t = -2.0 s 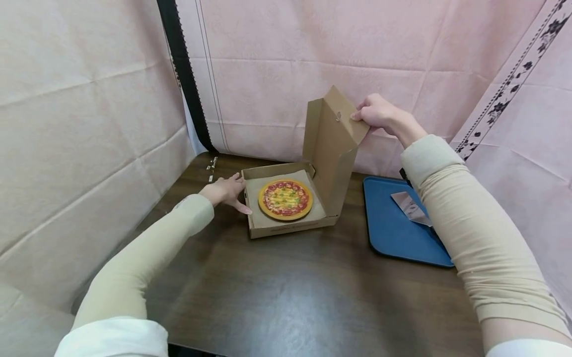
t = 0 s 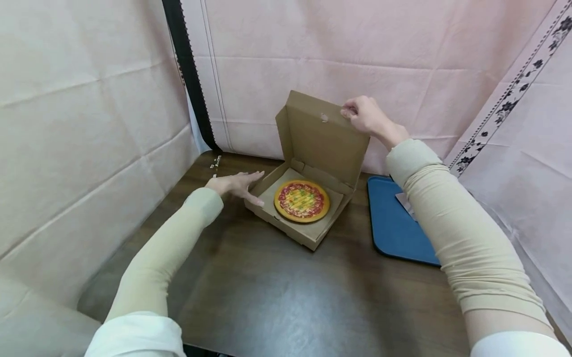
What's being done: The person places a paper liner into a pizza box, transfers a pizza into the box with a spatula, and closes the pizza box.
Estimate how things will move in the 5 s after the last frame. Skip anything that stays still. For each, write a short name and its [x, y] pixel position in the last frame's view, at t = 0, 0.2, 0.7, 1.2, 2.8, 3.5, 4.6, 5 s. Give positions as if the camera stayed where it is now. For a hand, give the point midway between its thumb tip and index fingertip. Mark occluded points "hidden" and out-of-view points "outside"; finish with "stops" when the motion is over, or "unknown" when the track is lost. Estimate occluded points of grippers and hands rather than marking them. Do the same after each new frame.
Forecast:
left hand: [262, 187] [261, 191] [267, 200] [274, 214] [281, 130] [280, 125] [280, 123] [279, 130]
right hand: [340, 113] [340, 113] [339, 109] [340, 110] [375, 136] [368, 135] [367, 132] [365, 140]

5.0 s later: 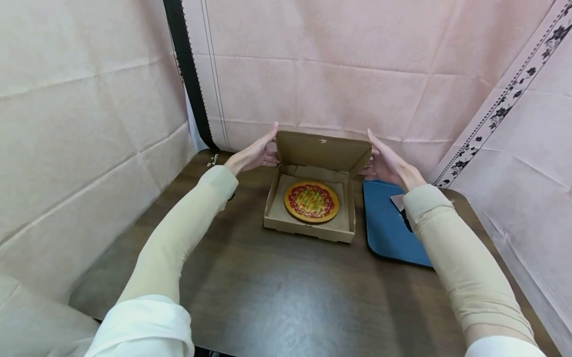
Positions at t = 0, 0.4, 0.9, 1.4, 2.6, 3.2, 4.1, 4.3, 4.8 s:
cardboard pizza box: [316, 179] [315, 184] [314, 189] [315, 192] [316, 197] stops
left hand: [276, 131] [277, 140] [278, 162] [281, 172] [284, 190] [284, 192] [283, 194] [286, 189] [304, 168]
right hand: [361, 142] [360, 153] [353, 171] [351, 182] [347, 198] [344, 202] [343, 204] [344, 195] [326, 175]

